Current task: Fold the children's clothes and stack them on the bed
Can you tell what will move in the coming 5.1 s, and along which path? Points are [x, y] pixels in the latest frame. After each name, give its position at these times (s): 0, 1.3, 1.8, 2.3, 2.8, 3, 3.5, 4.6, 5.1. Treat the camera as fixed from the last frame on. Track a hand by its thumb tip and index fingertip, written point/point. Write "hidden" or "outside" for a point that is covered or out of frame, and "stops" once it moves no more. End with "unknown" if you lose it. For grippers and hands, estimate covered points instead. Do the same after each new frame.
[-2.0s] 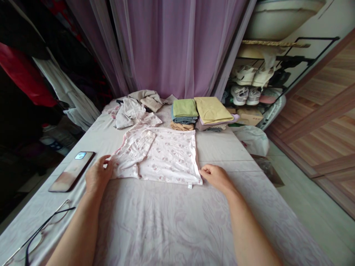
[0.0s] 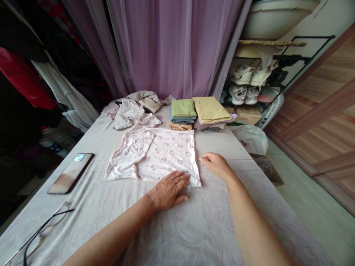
left hand: [188, 201]/[190, 186] [190, 201]/[195, 185] [186, 198]/[188, 182] [177, 184]/[177, 182] [177, 186]/[177, 185] [180, 191]/[183, 186] [176, 184]/[177, 182] [139, 178]/[139, 179] [143, 181]/[142, 166]
right hand: [200, 159]/[199, 162] [187, 149]/[184, 144] [192, 156]/[193, 151] [183, 168]/[180, 156] [187, 161]/[184, 153] [189, 160]/[187, 153] [193, 159]/[191, 154] [149, 136]/[151, 135] [139, 126]/[140, 123]

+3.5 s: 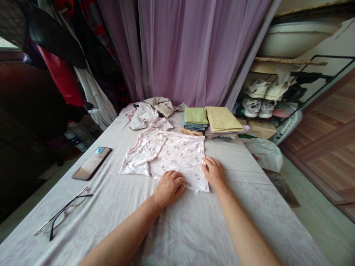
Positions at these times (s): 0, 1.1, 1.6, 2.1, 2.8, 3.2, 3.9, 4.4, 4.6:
left hand: [185, 186]/[186, 184] [151, 175]/[150, 176] [154, 178]/[154, 165] [143, 169]/[139, 159] [146, 171]/[142, 160] [127, 162]/[126, 162] [129, 163]/[131, 154] [155, 182]/[158, 168] [155, 181]/[158, 169]
right hand: [203, 164]/[201, 159] [162, 138]/[164, 138] [153, 128]/[155, 125] [141, 151]/[135, 148] [148, 140]/[147, 135] [143, 136]/[141, 135] [152, 134]/[149, 133] [158, 145]/[159, 139] [156, 149]/[156, 142]

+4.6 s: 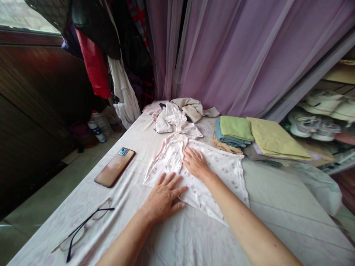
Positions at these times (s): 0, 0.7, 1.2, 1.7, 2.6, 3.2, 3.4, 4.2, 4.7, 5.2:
left hand: [186, 206]/[189, 189] [186, 200]/[180, 176] [163, 176]/[163, 167] [162, 178]/[163, 169] [162, 174]/[163, 165] [167, 180]/[167, 174] [167, 180]/[167, 175] [167, 178]/[166, 174] [170, 143]/[167, 138] [174, 136]/[169, 140]
right hand: [183, 159]/[182, 150] [174, 160]/[171, 151] [176, 145]/[172, 138] [184, 142]/[183, 142] [173, 167]/[169, 167] [170, 165]/[165, 156] [174, 159]/[172, 151] [220, 169]/[217, 161] [238, 156]/[237, 152] [240, 150]/[239, 151]

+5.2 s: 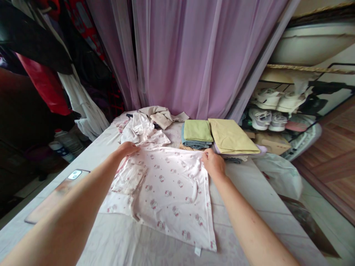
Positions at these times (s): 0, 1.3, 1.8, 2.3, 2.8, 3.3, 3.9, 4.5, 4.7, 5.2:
pale pink patterned child's shirt: [164, 188] [161, 184] [162, 184] [163, 186] [161, 184] [161, 184] [163, 185] [158, 181] stops
left hand: [140, 148]/[136, 153] [155, 183]/[157, 171] [155, 182]/[157, 170] [123, 166]/[123, 162] [127, 162]/[124, 167] [123, 155]/[117, 160] [160, 164]/[162, 162] [195, 172]/[199, 168] [197, 167]/[200, 161] [202, 169]/[205, 164]
right hand: [204, 154]/[204, 155] [211, 188]/[204, 182] [205, 179]/[204, 176] [209, 178]/[205, 179] [209, 179]/[205, 180] [211, 178]/[207, 179] [188, 182]/[182, 181] [182, 200]/[181, 182] [183, 215]/[180, 192] [185, 229]/[178, 204]

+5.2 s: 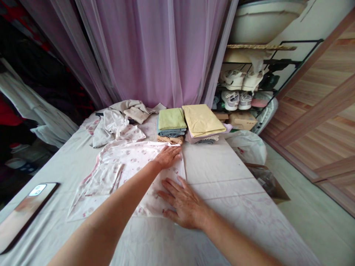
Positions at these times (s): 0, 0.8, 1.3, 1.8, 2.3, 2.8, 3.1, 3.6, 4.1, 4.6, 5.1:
left hand: [180, 156]/[183, 150] [175, 139]/[176, 138] [178, 159]/[183, 156] [178, 150]/[181, 150] [178, 149]/[179, 149] [179, 148]/[179, 146] [179, 147]/[181, 142] [180, 146]/[180, 143] [171, 173]/[176, 163] [159, 180]/[162, 168] [125, 220]/[129, 214]
right hand: [163, 214]/[157, 193] [163, 214]/[157, 194] [162, 214]/[156, 193] [164, 214]/[157, 193] [163, 214]/[158, 194] [163, 213]/[158, 193] [163, 213]/[157, 193] [164, 213]/[157, 193] [164, 213]/[157, 193] [166, 227]/[159, 207] [154, 219]/[152, 220]

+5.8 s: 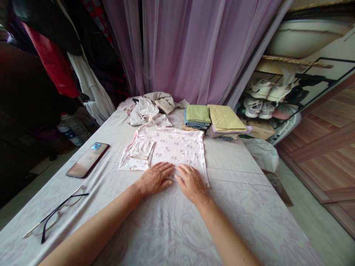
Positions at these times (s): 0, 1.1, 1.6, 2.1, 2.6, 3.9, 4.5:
left hand: [172, 184]/[174, 170] [172, 188]/[177, 172] [170, 187]/[175, 177] [169, 183]/[170, 181] [178, 178]/[180, 174] [173, 174]/[170, 161] [142, 158]/[138, 148]
right hand: [178, 176]/[175, 169] [173, 181]/[175, 167] [192, 188]/[195, 176] [180, 162]/[180, 152] [187, 174]/[185, 162] [185, 178]/[185, 165] [190, 183]/[188, 170]

